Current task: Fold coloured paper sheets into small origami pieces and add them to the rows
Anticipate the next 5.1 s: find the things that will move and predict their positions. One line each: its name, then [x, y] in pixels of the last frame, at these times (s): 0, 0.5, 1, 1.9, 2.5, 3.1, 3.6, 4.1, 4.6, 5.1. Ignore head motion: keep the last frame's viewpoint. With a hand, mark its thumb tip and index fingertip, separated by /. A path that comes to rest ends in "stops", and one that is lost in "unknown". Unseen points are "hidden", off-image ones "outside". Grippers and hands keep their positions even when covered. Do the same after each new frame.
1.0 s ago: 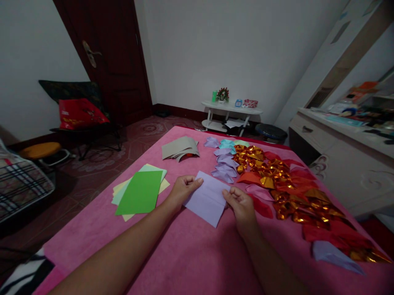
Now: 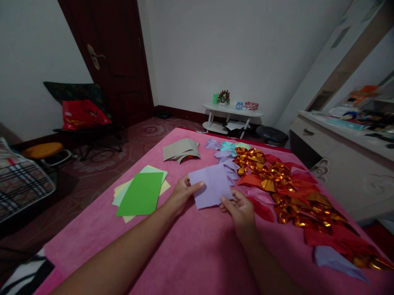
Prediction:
lavender paper sheet: [211, 186] [212, 196] [212, 198] [211, 199] [211, 205] [209, 216] [203, 211] [202, 209] [205, 202] [205, 202]
left hand: [206, 184]/[207, 176] [205, 187]/[204, 181] [206, 187]/[203, 187] [208, 193]/[206, 192] [209, 193]/[210, 193] [199, 209]/[207, 202] [184, 209]/[205, 206] [181, 224]/[200, 207] [196, 199]/[184, 210] [196, 201]/[187, 206]
right hand: [221, 195]/[223, 195] [226, 196]/[226, 193] [227, 196]/[226, 192] [225, 194]/[226, 195] [224, 194]/[227, 197] [215, 203]/[218, 195] [234, 234]/[214, 218] [222, 223]/[215, 225] [222, 209]/[227, 222] [220, 208]/[220, 215]

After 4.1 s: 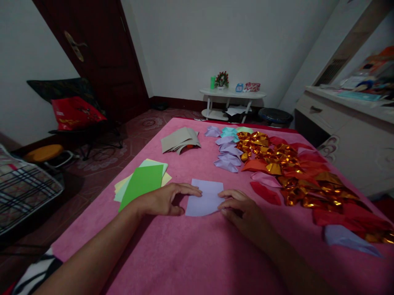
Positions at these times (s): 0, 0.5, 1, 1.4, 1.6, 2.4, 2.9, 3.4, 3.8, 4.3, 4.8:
lavender paper sheet: [206, 198] [208, 191] [208, 191] [209, 192] [207, 192] [206, 191] [214, 185] [213, 188] [209, 182] stops
left hand: [185, 215]/[203, 196] [199, 189]/[187, 200] [199, 190]/[190, 197] [198, 193]/[194, 191] [199, 194]/[196, 177] [201, 196]/[196, 173] [202, 179]/[196, 172] [208, 200]/[207, 182] [205, 191]/[202, 189] [201, 185]/[202, 190] [199, 183]/[200, 194]
right hand: [227, 210]/[220, 212] [226, 196]/[233, 209] [225, 195]/[224, 203] [224, 197]/[226, 200] [222, 196]/[226, 179] [215, 196]/[219, 196] [227, 181]/[234, 180] [224, 183]/[226, 181] [219, 190]/[220, 191] [223, 186]/[222, 198] [225, 186]/[230, 193]

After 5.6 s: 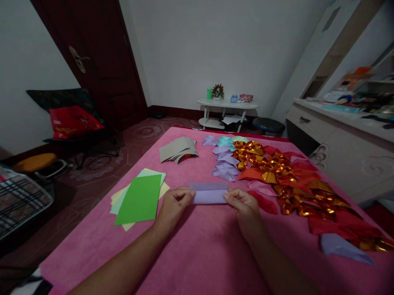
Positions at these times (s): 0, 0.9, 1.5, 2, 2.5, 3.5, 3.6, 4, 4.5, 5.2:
lavender paper sheet: [209, 193] [208, 192] [208, 192] [208, 192] [203, 193] [200, 211] stops
left hand: [195, 193]/[194, 204] [194, 194]/[195, 199] [196, 195]/[196, 200] [197, 196]/[192, 199] [190, 189]/[186, 186] [193, 198]/[195, 199] [192, 200]/[195, 202] [200, 226]/[195, 202] [191, 209]/[193, 203] [192, 237]/[198, 229]
right hand: [225, 195]/[227, 199] [224, 194]/[225, 199] [224, 193]/[226, 198] [224, 194]/[227, 198] [217, 201]/[222, 198] unknown

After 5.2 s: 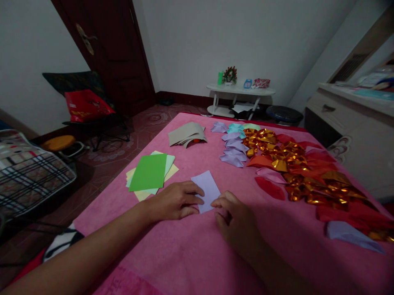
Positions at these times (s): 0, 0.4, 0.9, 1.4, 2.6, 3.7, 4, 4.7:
left hand: [199, 212]/[205, 206] [200, 207]/[207, 203] [200, 186]/[203, 180] [200, 182]/[204, 176] [197, 179]/[197, 177] [200, 207]/[208, 204] [205, 203]/[207, 204] [205, 199]/[203, 203]
right hand: [221, 213]/[213, 209] [218, 211]/[212, 209] [215, 208]/[210, 212] [216, 210]/[209, 211] [215, 210]/[208, 209] [217, 210]/[209, 204] [215, 210]/[211, 208] [213, 204]/[213, 210]

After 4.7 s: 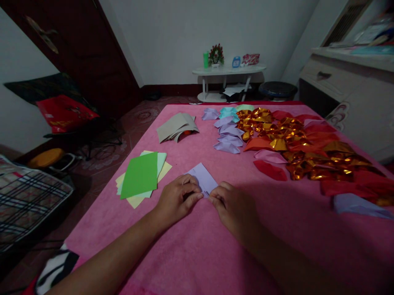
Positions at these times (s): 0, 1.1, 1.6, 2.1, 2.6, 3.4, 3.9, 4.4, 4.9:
left hand: [202, 194]/[202, 199] [202, 191]/[197, 194] [204, 200]/[207, 197] [204, 200]/[207, 197] [206, 204]/[211, 197] [202, 204]/[209, 201] [207, 204]/[213, 198] [207, 205]/[212, 200] [211, 210]/[212, 201]
right hand: [213, 197]/[213, 203] [214, 195]/[216, 201] [216, 197]/[217, 202] [230, 194]/[217, 179] [224, 188]/[215, 191] [214, 185]/[214, 189] [214, 185]/[214, 189] [215, 180]/[215, 181] [199, 167]/[200, 157]

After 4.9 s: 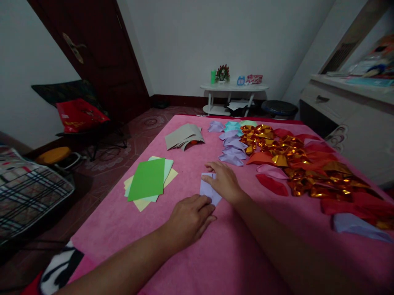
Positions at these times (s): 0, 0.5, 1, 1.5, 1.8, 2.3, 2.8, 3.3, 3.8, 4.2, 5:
lavender paper sheet: [210, 188] [226, 197] [232, 206] [231, 204] [229, 213] [221, 207] [218, 196] [219, 195] [219, 192] [218, 191] [217, 190]
left hand: [215, 218]/[215, 211] [213, 216]/[215, 212] [218, 208]/[212, 200] [220, 201]/[214, 204] [227, 204]/[223, 209] [216, 185]/[218, 190] [226, 182]/[233, 187] [227, 180]/[229, 177] [212, 210]/[219, 208] [210, 216]/[219, 210] [208, 216]/[219, 205]
right hand: [204, 176]/[205, 167] [233, 187]/[231, 183] [243, 198]/[243, 195] [241, 195]/[243, 197] [226, 198]/[229, 205] [233, 195]/[227, 195] [234, 203]/[223, 201] [234, 210]/[216, 203] [229, 205]/[220, 207] [227, 200]/[225, 206] [226, 198]/[226, 203]

